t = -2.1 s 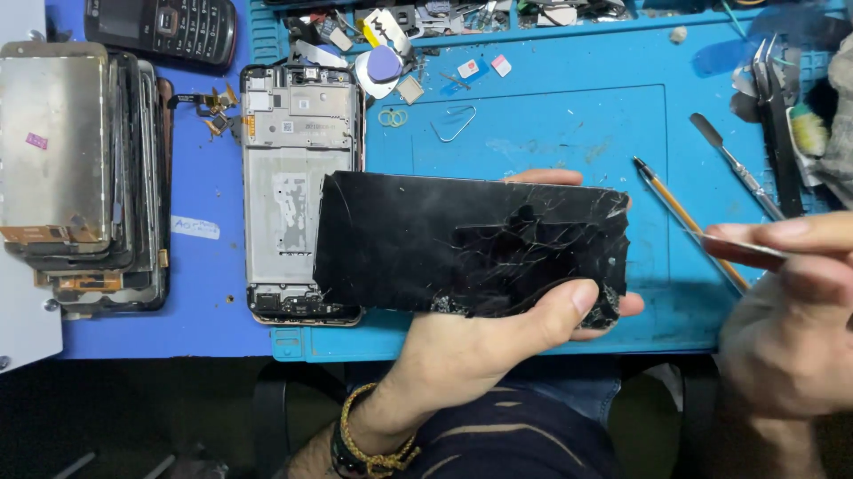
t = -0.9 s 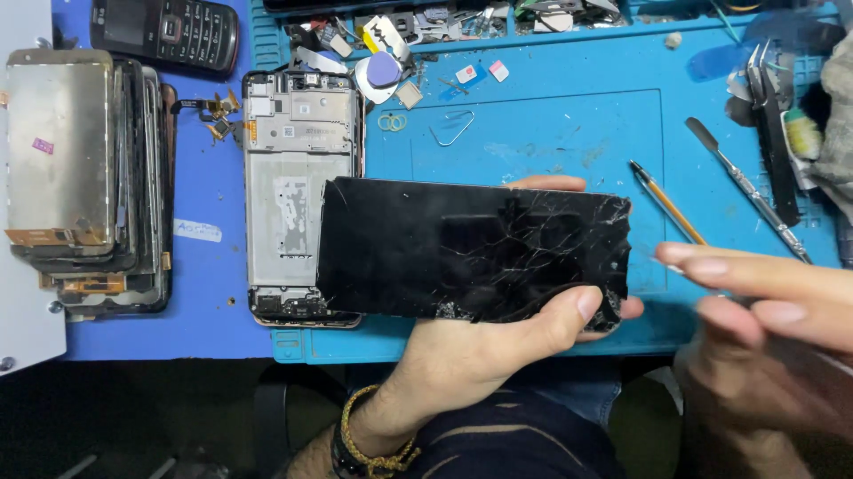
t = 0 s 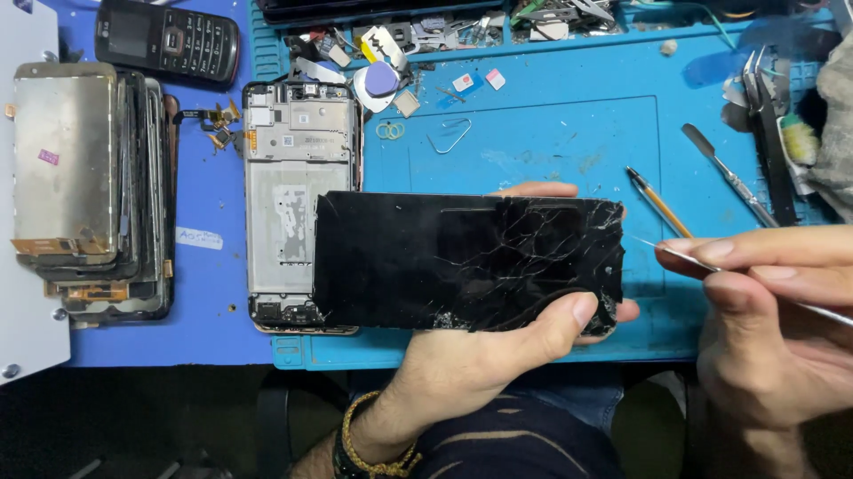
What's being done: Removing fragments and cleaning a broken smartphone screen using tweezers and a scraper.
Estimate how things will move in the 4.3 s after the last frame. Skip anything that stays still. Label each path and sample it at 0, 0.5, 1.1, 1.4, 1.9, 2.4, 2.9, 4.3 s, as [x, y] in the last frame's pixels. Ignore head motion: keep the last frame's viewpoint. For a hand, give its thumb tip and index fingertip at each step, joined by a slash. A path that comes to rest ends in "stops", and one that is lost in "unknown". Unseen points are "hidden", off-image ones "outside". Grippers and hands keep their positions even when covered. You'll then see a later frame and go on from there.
cracked black smartphone screen: [469, 262] [469, 258] [402, 245] [415, 246] [437, 252] [468, 268] [473, 269] [467, 266]
metal scalpel: [766, 293] [749, 281] [709, 305] [687, 323] [772, 259] [779, 222] [779, 226] [742, 294]
left hand: [584, 304]/[574, 195] [582, 303]/[568, 190] [490, 242]/[446, 151] [508, 246]/[466, 151] [537, 271]/[507, 165] [574, 310]/[566, 199] [579, 315]/[577, 204] [569, 314]/[566, 202]
right hand: [728, 264]/[761, 270] [715, 255]/[721, 271] [629, 252]/[649, 245] [631, 288]/[620, 264] [719, 241]/[729, 246] [808, 250]/[775, 239] [811, 284]/[751, 245] [731, 313]/[730, 277]

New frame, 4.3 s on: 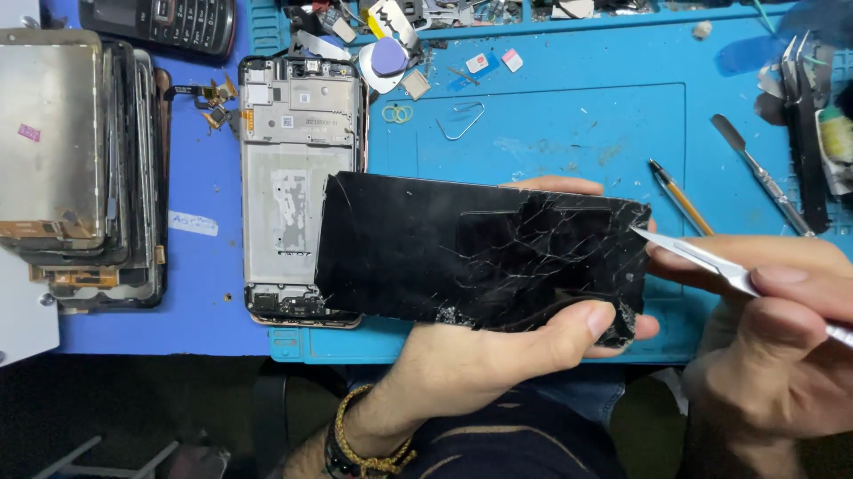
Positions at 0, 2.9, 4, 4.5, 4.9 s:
cracked black smartphone screen: [482, 257] [489, 264] [491, 262] [488, 263] [496, 271]
metal scalpel: [786, 299] hidden [822, 265] [824, 272] outside
left hand: [596, 317]/[596, 189] [608, 324]/[604, 203] [600, 326]/[602, 197] [598, 327]/[604, 191] [621, 351]/[613, 195]

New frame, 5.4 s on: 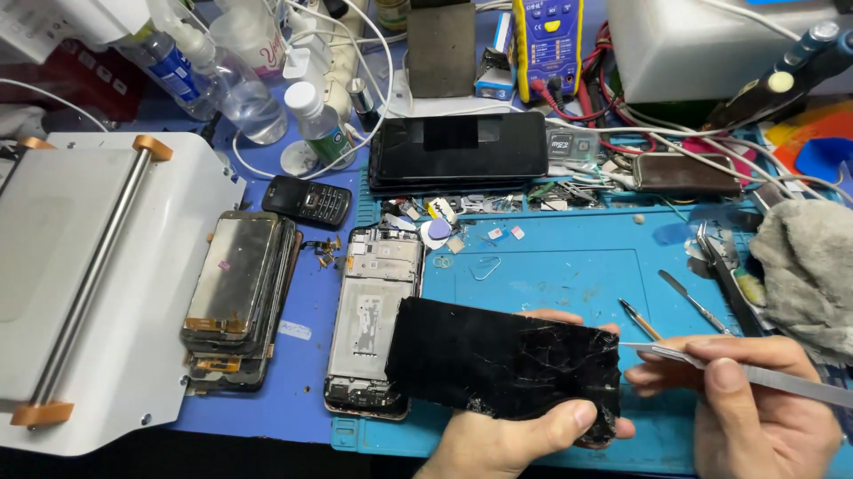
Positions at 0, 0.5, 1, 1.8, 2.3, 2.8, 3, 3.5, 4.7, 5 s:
metal scalpel: [744, 371] [743, 374] [762, 379] [749, 377] [747, 376] [741, 374] [732, 370] [727, 370] [723, 369] [735, 365]
left hand: [586, 408]/[572, 320] [591, 416]/[577, 325] [593, 416]/[580, 325] [589, 387]/[574, 305] stops
right hand: [726, 356]/[707, 346] [719, 359]/[697, 351] [734, 369]/[757, 362] [774, 373]/[725, 366] [771, 380]/[721, 371] [766, 377]/[720, 368] [753, 369]/[718, 356] [747, 363]/[713, 349] [738, 367]/[711, 358] [745, 362]/[712, 355]

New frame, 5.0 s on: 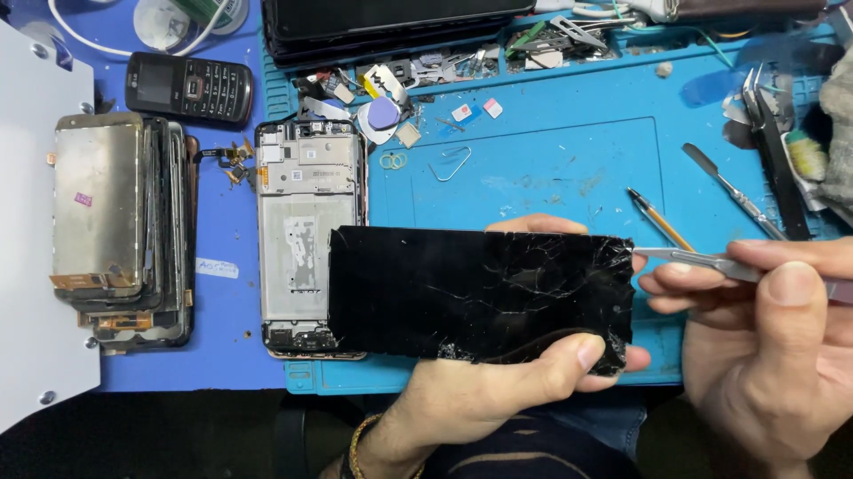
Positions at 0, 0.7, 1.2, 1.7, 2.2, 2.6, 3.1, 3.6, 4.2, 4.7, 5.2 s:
cracked black smartphone screen: [481, 295] [487, 300] [478, 312] [471, 294] [471, 282] [470, 281] [471, 285] [474, 287] [487, 295] [467, 288] [411, 271]
metal scalpel: [778, 279] [797, 270] [791, 294] [814, 291] [797, 280] [794, 286] [796, 283] [788, 285] [810, 277] [813, 283] [739, 289]
left hand: [587, 344]/[577, 230] [588, 360]/[572, 236] [592, 375]/[570, 240] [587, 338]/[569, 223] [583, 332]/[579, 232] [574, 329]/[568, 216] [575, 334]/[568, 219] [578, 341]/[589, 237] [593, 368]/[603, 249] [566, 330]/[549, 218] [504, 279]/[457, 186]
right hand: [797, 276]/[746, 266] [836, 264]/[788, 262] [822, 272]/[770, 254] [851, 283]/[772, 289] [831, 277]/[757, 282] [834, 290]/[752, 285] [826, 291]/[754, 282] [824, 291]/[726, 279] [767, 267]/[767, 262] [801, 276]/[765, 251] [647, 257]/[633, 220]

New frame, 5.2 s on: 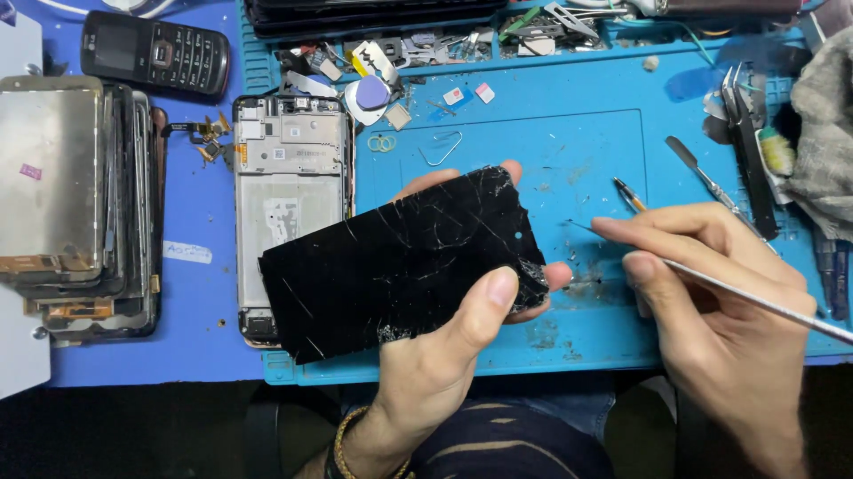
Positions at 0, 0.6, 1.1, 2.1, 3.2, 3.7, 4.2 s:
cracked black smartphone screen: [403, 263] [399, 271] [403, 286] [430, 275] [473, 264] stops
metal scalpel: [720, 286] [699, 293] [789, 319] [822, 283] hidden hidden [768, 273]
left hand: [501, 275]/[450, 175] [514, 283]/[457, 167] [523, 304]/[474, 181] [550, 303]/[502, 181] [581, 312]/[573, 203] [583, 312]/[573, 198] [573, 308]/[570, 206]
right hand: [633, 253]/[622, 216] [590, 292]/[574, 243] [724, 302]/[672, 233] [783, 265]/[787, 237] unknown

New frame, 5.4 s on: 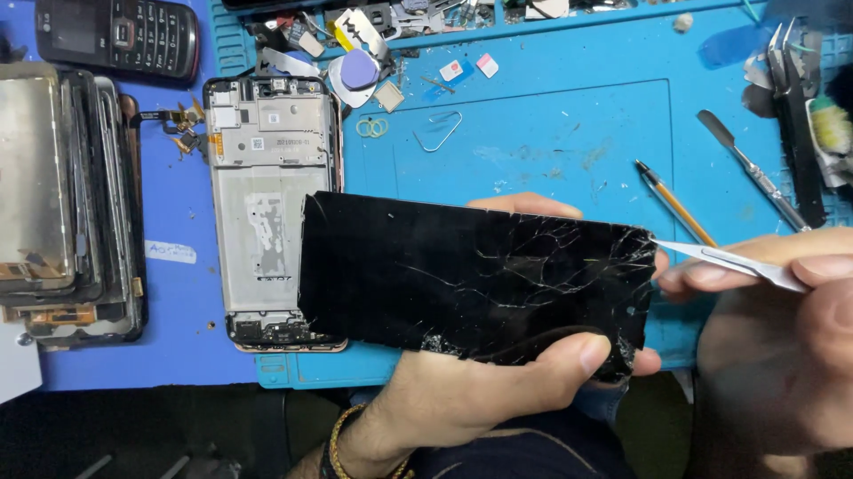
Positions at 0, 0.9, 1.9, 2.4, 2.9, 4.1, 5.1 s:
cracked black smartphone screen: [477, 283] [478, 275] [483, 282] [484, 282] [485, 281] [385, 256] [412, 290]
metal scalpel: [816, 290] [840, 271] [822, 300] hidden hidden [744, 292] outside
left hand: [593, 351]/[572, 210] [581, 341]/[569, 206] [596, 350]/[592, 217] [593, 350]/[593, 230] [592, 350]/[608, 248] [492, 262]/[444, 160] [541, 311]/[483, 175]

